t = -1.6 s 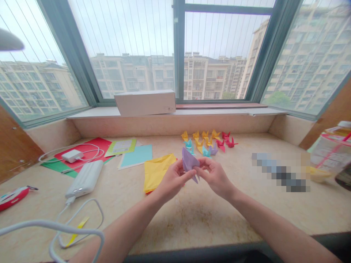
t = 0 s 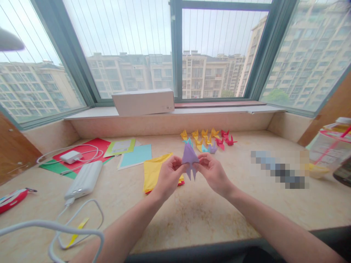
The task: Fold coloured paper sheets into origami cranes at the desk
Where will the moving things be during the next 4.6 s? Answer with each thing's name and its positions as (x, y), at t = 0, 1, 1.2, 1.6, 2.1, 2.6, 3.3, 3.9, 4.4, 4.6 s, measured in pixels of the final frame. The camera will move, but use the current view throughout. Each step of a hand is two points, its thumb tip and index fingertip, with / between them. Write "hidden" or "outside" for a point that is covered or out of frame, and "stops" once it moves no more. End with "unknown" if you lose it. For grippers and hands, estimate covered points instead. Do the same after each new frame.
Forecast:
purple origami paper: (190, 159) (192, 158) (193, 157) (190, 161) (185, 161) (189, 162) (192, 166) stops
left hand: (191, 164)/(184, 165) (192, 168)/(187, 155) (192, 166)/(186, 155) (186, 160)/(181, 165) (185, 163)/(183, 163) (188, 170)/(191, 168) (189, 170)/(190, 176) (190, 169)/(187, 168) (188, 165)/(187, 164) (187, 163)/(187, 163)
right hand: (193, 164)/(197, 160) (195, 162)/(198, 148) (195, 165)/(197, 159) (200, 163)/(194, 164) (201, 169)/(191, 172) (192, 170)/(191, 165) (196, 168)/(191, 166) (193, 168)/(192, 162) (194, 169)/(188, 158) (195, 167)/(189, 157)

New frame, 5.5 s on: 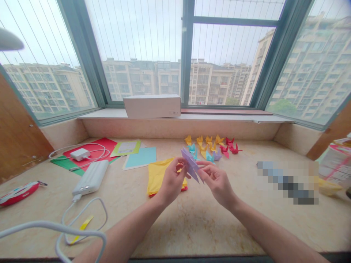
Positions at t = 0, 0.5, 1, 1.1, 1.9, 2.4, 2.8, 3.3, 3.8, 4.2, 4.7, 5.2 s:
purple origami paper: (190, 164) (194, 164) (197, 167) (197, 167) (199, 175) (197, 169) (192, 167) (193, 169) (197, 174) (197, 173) (197, 169) (195, 172)
left hand: (190, 165)/(189, 165) (192, 167)/(188, 159) (193, 169)/(195, 167) (193, 169)/(195, 165) (192, 168)/(194, 165) (192, 168)/(194, 158) (196, 178)/(196, 159) (194, 178)/(197, 161) (194, 171)/(194, 166) (195, 171)/(195, 162) (199, 179)/(195, 158) (191, 173)/(192, 158)
right hand: (199, 171)/(198, 176) (200, 171)/(199, 166) (200, 171)/(197, 167) (201, 170)/(198, 166) (207, 170)/(204, 176) (203, 172)/(202, 169) (202, 174)/(199, 169) (206, 174)/(207, 175) (202, 173)/(203, 172) (201, 170)/(205, 162) (205, 168)/(200, 160) (202, 168)/(197, 169)

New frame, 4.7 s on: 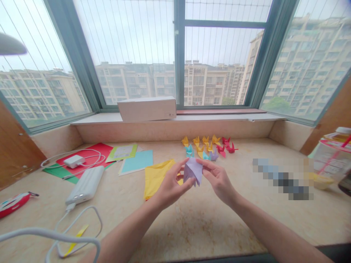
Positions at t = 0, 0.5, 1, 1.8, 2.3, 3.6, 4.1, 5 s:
purple origami paper: (193, 171) (192, 174) (192, 176) (190, 175) (191, 182) (195, 176) (194, 165) (196, 186)
left hand: (195, 180)/(191, 160) (188, 175)/(188, 159) (185, 174)/(189, 160) (179, 165)/(176, 160) (184, 174)/(182, 164) (183, 171)/(187, 167) (183, 163)/(184, 170) (184, 176)/(188, 178)
right hand: (201, 169)/(196, 162) (198, 169)/(193, 170) (197, 169)/(191, 169) (198, 166)/(195, 170) (190, 181)/(190, 167) (197, 173)/(195, 162) (209, 156)/(200, 167) (200, 168)/(202, 178)

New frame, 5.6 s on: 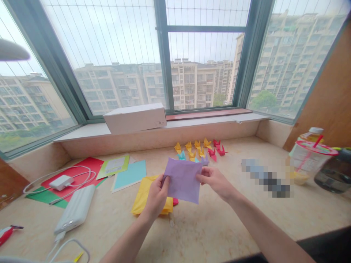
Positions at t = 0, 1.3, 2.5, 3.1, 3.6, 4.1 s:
purple origami paper: (184, 180) (185, 194) (161, 197) (155, 192) (167, 205) (170, 201)
stack of yellow and red sheets: (147, 196) (147, 196) (147, 196) (146, 181) (160, 188) (164, 189)
left hand: (172, 177)/(175, 180) (172, 176)/(175, 183) (162, 194)/(162, 183) (151, 182)/(136, 169) (158, 188)/(156, 178) (160, 186)/(156, 183)
right hand: (194, 176)/(193, 174) (197, 171)/(195, 166) (168, 190)/(169, 178) (164, 186)/(170, 165) (176, 193)/(184, 163) (181, 181)/(180, 180)

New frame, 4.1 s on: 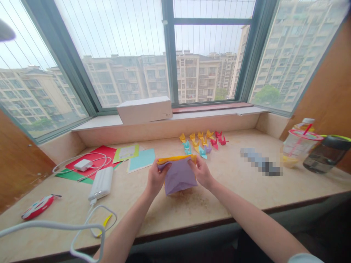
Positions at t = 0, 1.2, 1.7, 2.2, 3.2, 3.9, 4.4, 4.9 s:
purple origami paper: (179, 176) (191, 174) (176, 174) (178, 177) (183, 172) (175, 171) stops
stack of yellow and red sheets: (177, 161) (193, 180) (180, 187) stops
light blue origami crane: (202, 153) (202, 153) (202, 153) (202, 153) (202, 153) (187, 166) (189, 161) (189, 163)
right hand: (188, 161)/(187, 161) (198, 157)/(194, 157) (181, 163)/(179, 163) (181, 168)/(180, 169) (205, 149)/(205, 144) (191, 164)/(188, 165) (193, 157)/(192, 157) (192, 159)/(191, 159)

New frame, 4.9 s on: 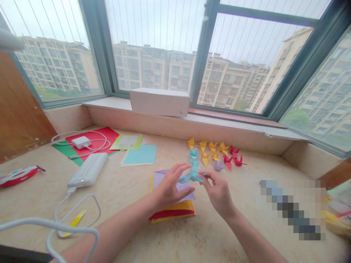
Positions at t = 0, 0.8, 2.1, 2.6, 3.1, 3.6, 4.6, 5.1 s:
left hand: (193, 189)/(193, 168) (192, 179)/(193, 172) (190, 176)/(189, 175) (190, 172)/(189, 174) (192, 178)/(193, 169) (192, 178)/(194, 169) (194, 182)/(197, 168) (189, 178)/(193, 166)
right hand: (200, 176)/(198, 174) (197, 178)/(194, 176) (201, 179)/(200, 168) (199, 176)/(197, 174) (200, 181)/(194, 181) (202, 177)/(199, 173) (202, 178)/(203, 179) (204, 181)/(197, 175)

